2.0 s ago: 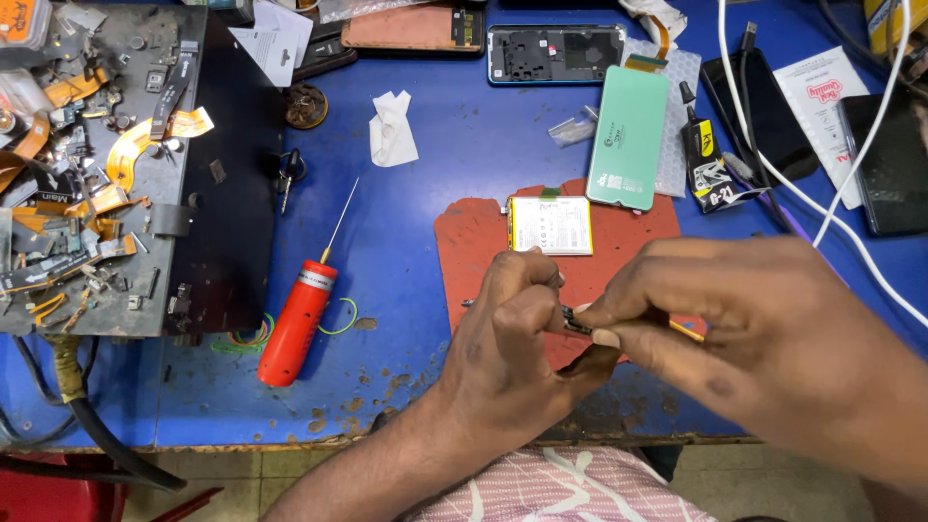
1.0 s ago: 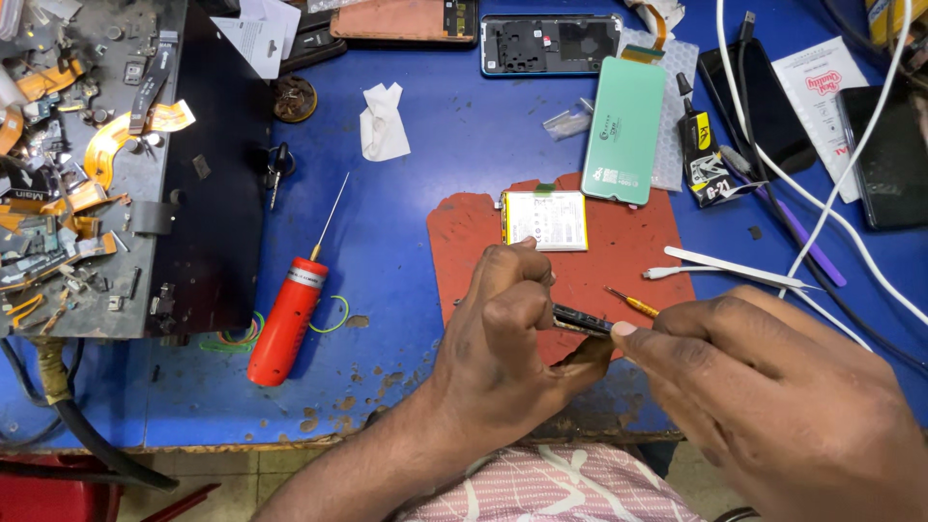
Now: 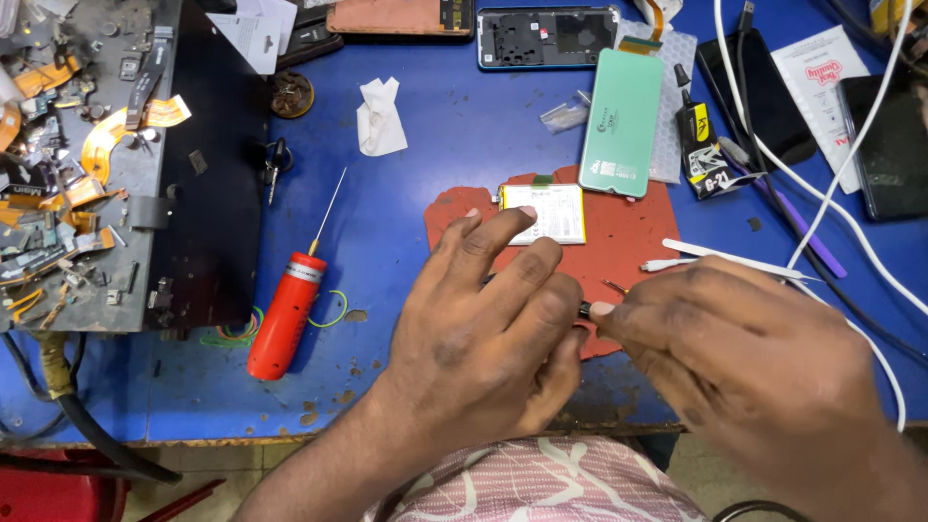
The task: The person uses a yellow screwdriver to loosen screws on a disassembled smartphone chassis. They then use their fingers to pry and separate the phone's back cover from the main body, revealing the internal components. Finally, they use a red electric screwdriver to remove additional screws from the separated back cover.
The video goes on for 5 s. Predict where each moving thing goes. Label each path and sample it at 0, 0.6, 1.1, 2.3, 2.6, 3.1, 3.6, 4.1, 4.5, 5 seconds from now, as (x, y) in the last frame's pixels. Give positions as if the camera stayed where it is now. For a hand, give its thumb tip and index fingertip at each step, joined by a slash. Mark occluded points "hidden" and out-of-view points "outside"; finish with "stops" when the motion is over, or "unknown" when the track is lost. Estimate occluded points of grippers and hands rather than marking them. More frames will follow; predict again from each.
black and silver phone chassis: (583, 309) (563, 299) (545, 290) (489, 267) (460, 254) (433, 242) (427, 231) (415, 214) (472, 200) (526, 191)
phone display panel with orange flex cable: (551, 304) (561, 308) (541, 299) (488, 289) (460, 283) (414, 296) (402, 301) (425, 224) (473, 210) (527, 232)
small silver blade: hidden hidden hidden hidden hidden (546, 305) (546, 280) (547, 255) (594, 237) (675, 210)
left hand: (568, 332)/(562, 297) (532, 312)/(541, 278) (577, 297)/(528, 257) (466, 255)/(432, 241) (425, 236)/(397, 226) (361, 289)/(389, 214) (349, 318)/(395, 207) (401, 190)/(387, 159) (385, 197)/(387, 178) (460, 261)/(421, 229)
right hand: (626, 348)/(616, 313) (581, 334)/(600, 326) (564, 332)/(578, 324) (530, 346)/(527, 330) (535, 332)/(535, 318) (569, 319)/(561, 304) (564, 320)/(560, 306) (556, 292)/(539, 267) (569, 251)/(576, 217) (633, 215)/(663, 178)

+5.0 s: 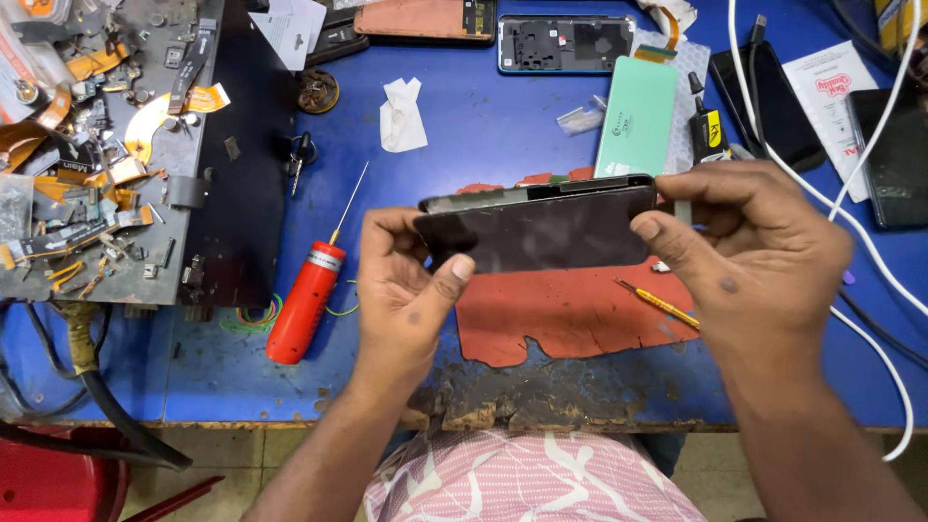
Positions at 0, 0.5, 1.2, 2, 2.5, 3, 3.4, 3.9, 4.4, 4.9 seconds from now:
black and silver phone chassis: (536, 191) (525, 215) (549, 251) (530, 239) (514, 233) (497, 234) (467, 214) (460, 237) (461, 241) (474, 240)
phone display panel with orange flex cable: (536, 232) (531, 254) (545, 272) (525, 264) (508, 265) (493, 265) (471, 252) (448, 254) (448, 258) (464, 259)
small silver blade: (683, 213) (615, 211) (607, 269) hidden hidden hidden (515, 289) (537, 295) (578, 306) (566, 311)
left hand: (469, 259)/(432, 227) (519, 302)/(487, 246) (525, 274)/(511, 254) (516, 265)/(494, 246) (503, 263)/(474, 250) (486, 261)/(465, 254) (456, 239)/(432, 235) (406, 223)/(394, 206) (398, 225)/(390, 208) (411, 237)/(401, 220)
right hand: (642, 218)/(672, 182) (579, 234)/(580, 183) (633, 269)/(639, 252) (589, 288)/(588, 274) (547, 308)/(544, 295) (544, 308)/(539, 295) (533, 305)/(534, 290) (551, 305)/(558, 287) (586, 343)/(581, 300) (578, 319)/(594, 301)

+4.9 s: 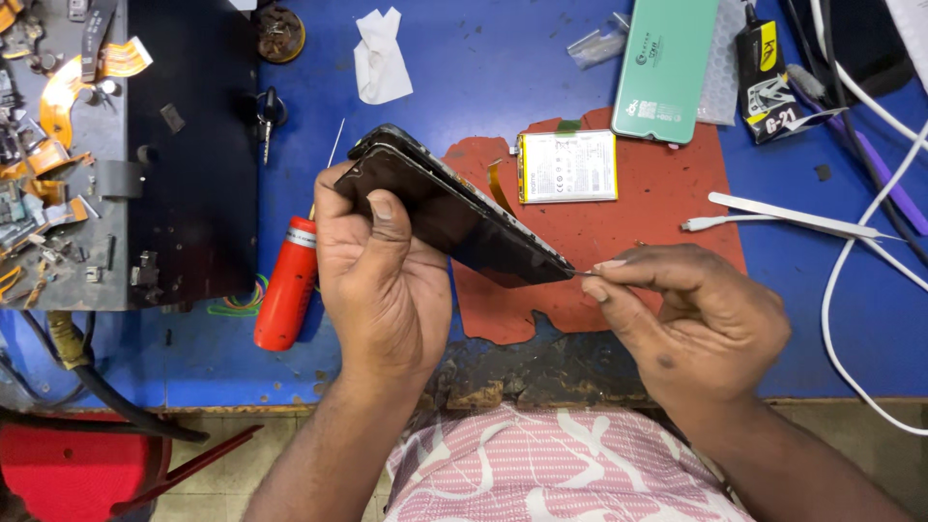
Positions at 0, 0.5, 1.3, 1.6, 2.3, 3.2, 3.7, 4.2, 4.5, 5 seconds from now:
black and silver phone chassis: (464, 193) (465, 194) (484, 204) (482, 209) (504, 230) (560, 242) (530, 214) (507, 214) (510, 212) (524, 234)
phone display panel with orange flex cable: (452, 218) (453, 219) (479, 240) (482, 245) (512, 254) (568, 264) (531, 245) (503, 242) (506, 240) (522, 257)
left hand: (383, 196)/(373, 173) (382, 198)/(374, 185) (438, 231)/(420, 223) (453, 238)/(430, 240) (509, 269)/(463, 242) (559, 262)/(545, 248) (518, 238)/(491, 219) (481, 225)/(446, 206) (493, 227)/(451, 217) (508, 247)/(487, 234)
right hand: (597, 281)/(617, 260) (603, 279)/(620, 275) (581, 278)/(606, 277) (583, 277)/(609, 281) (583, 282)/(597, 260) (599, 284)/(619, 281) (691, 268)/(717, 264) (601, 281)/(610, 274) (581, 274)/(600, 277) (572, 276)/(603, 282)

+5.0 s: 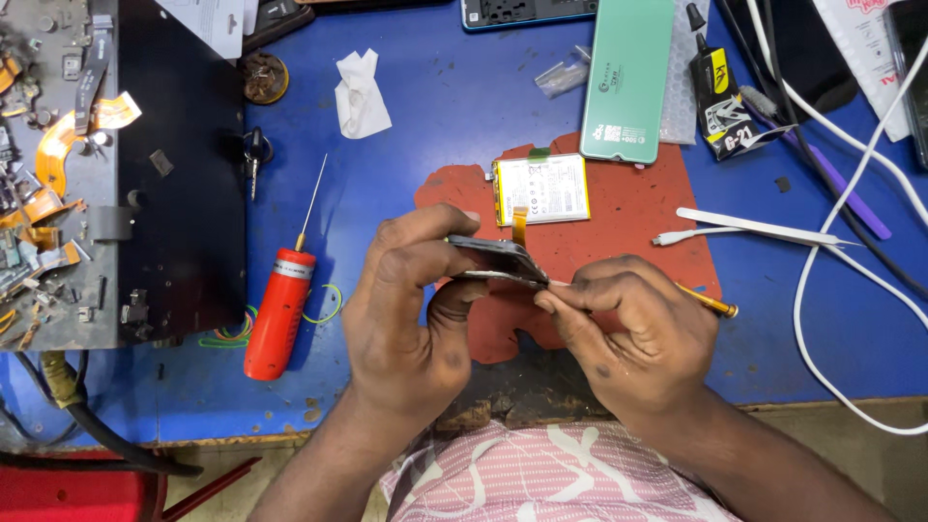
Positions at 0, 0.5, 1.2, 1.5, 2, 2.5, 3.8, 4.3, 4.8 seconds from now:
black and silver phone chassis: (496, 257) (504, 261) (468, 254) (463, 245) (466, 242) (474, 243) (431, 209) (410, 248) (449, 266)
phone display panel with orange flex cable: (496, 278) (506, 283) (470, 279) (469, 271) (471, 268) (478, 273) (460, 264) (492, 258) (591, 214)
left hand: (484, 269)/(461, 258) (484, 271)/(466, 259) (438, 268)/(419, 266) (431, 261)/(412, 254) (433, 255)/(416, 247) (455, 261)/(431, 257) (420, 255)/(410, 240) (380, 287)/(410, 230) (406, 274)/(407, 211)
right hand: (548, 293)/(577, 298) (578, 302)/(602, 294) (562, 310)/(568, 288) (553, 307)/(561, 288) (552, 301)/(564, 291) (544, 295)/(576, 298) (509, 315)/(536, 239) (489, 334)/(520, 199) (587, 294)/(581, 192)

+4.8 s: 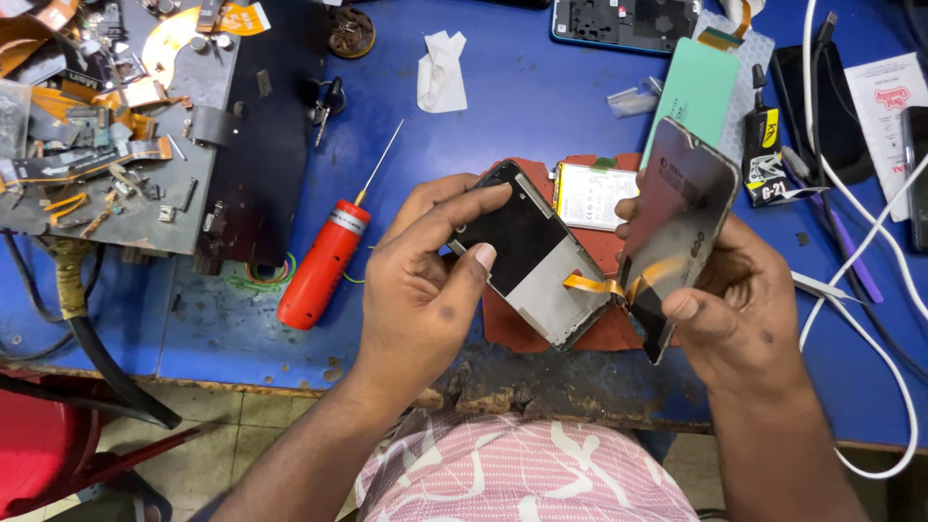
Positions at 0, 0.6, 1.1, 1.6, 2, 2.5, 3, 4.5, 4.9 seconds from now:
black and silver phone chassis: (532, 255) (533, 258) (546, 258) (537, 254) (519, 261) (523, 264) (486, 284) (363, 308) (409, 289)
phone display panel with orange flex cable: (673, 232) (785, 229) (854, 231) outside outside outside hidden hidden (722, 319)
red electric screwdriver: (323, 265) (323, 265) (323, 265) (323, 265) (323, 265) (323, 265) (323, 265) (723, 261) (658, 314)
left hand: (485, 256)/(503, 196) (474, 242)/(474, 179) (484, 246)/(479, 178) (479, 241)/(474, 177) (479, 245)/(459, 186) (503, 245)/(479, 173) (452, 251)/(453, 224) (281, 218)/(373, 191) (325, 193)/(415, 175)
right hand: (669, 300)/(654, 214) (846, 261)/(746, 182) outside/(801, 210) outside/(907, 253) outside outside unknown

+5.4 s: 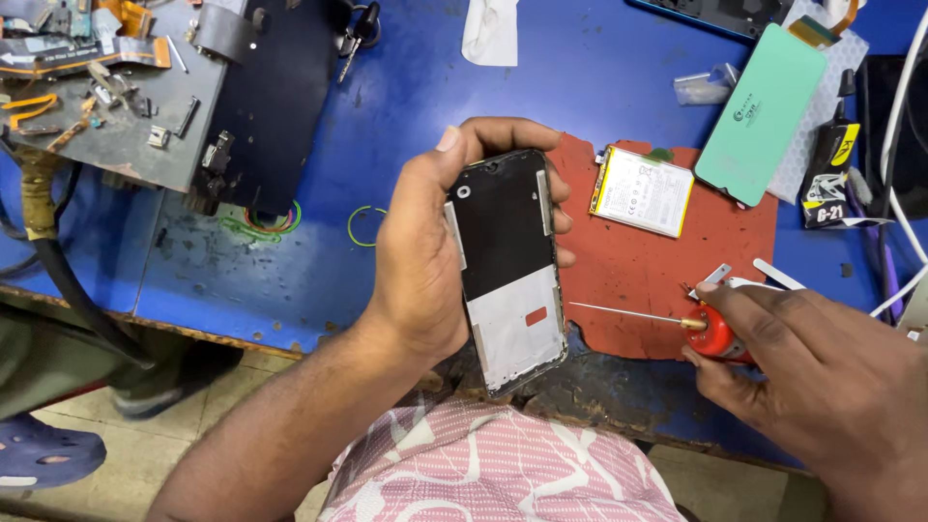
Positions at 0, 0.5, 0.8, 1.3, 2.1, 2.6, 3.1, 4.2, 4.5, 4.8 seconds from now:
black and silver phone chassis: (508, 271) (509, 278) (509, 277) (511, 277) (497, 261) (495, 254) (487, 221) (519, 233) (527, 238) (532, 244)
red electric screwdriver: (718, 332) (701, 312) (700, 324) (699, 344) (681, 372) (642, 380) (625, 386) (599, 382) (585, 378) (571, 372)
left hand: (448, 133)/(545, 145) (463, 142)/(557, 153) (460, 140)/(556, 154) (461, 140)/(557, 153) (429, 131)/(531, 132) (415, 127)/(518, 136) (356, 128)/(463, 116) (333, 221)/(435, 157) (351, 230)/(450, 162) (377, 236)/(463, 162)
right hand: (698, 351)/(718, 288) (684, 327)/(713, 273) (690, 351)/(710, 286) (693, 378)/(711, 313) (676, 399)/(693, 341) (633, 403)/(645, 345) (607, 403)/(623, 349) (574, 398)/(594, 346) (564, 391)/(583, 334) (551, 389)/(563, 328)

